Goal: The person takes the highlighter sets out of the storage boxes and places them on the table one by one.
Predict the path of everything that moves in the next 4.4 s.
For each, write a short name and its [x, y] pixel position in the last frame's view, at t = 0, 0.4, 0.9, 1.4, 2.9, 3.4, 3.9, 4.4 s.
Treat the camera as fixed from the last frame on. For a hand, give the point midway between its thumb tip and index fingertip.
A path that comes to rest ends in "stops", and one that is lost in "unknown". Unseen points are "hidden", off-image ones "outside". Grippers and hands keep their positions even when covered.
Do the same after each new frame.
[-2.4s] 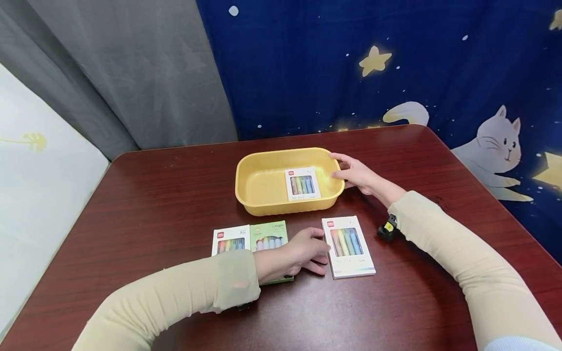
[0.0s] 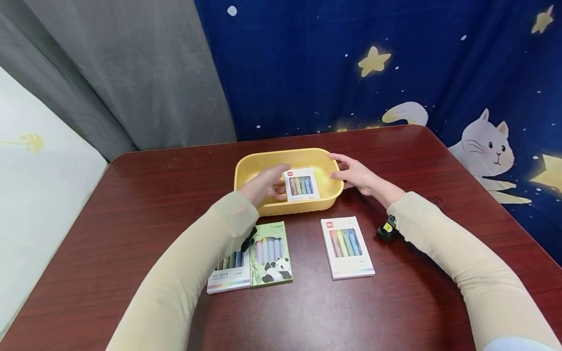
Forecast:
white highlighter set box: [302, 186] [310, 185] [313, 184] [313, 183] [308, 170] [305, 176] [310, 198] [311, 224]
left hand: [281, 170] [287, 173] [285, 173] [292, 173] [290, 166] [283, 169] [287, 185] [292, 213]

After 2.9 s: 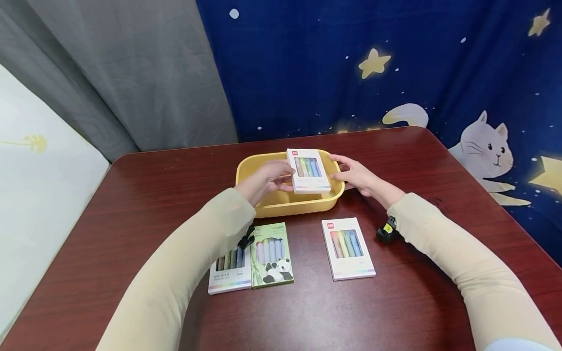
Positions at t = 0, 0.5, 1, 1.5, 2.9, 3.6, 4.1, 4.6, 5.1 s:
white highlighter set box: [308, 171] [305, 176] [310, 197] [311, 223] [312, 248] stops
left hand: [290, 167] [283, 169] [287, 185] [292, 212] [294, 237] [288, 243] [287, 246] [290, 247] [277, 218]

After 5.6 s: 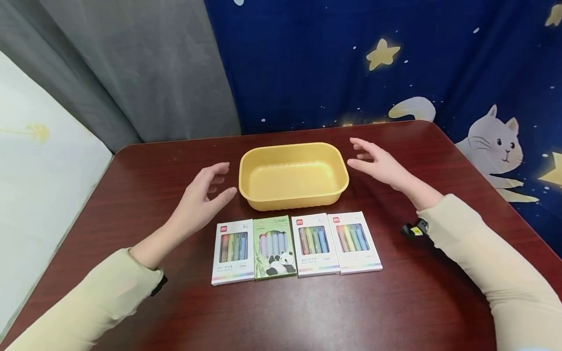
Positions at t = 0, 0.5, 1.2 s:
left hand: [228, 179] [242, 232] [252, 263]
right hand: [345, 151] [338, 215] [333, 261]

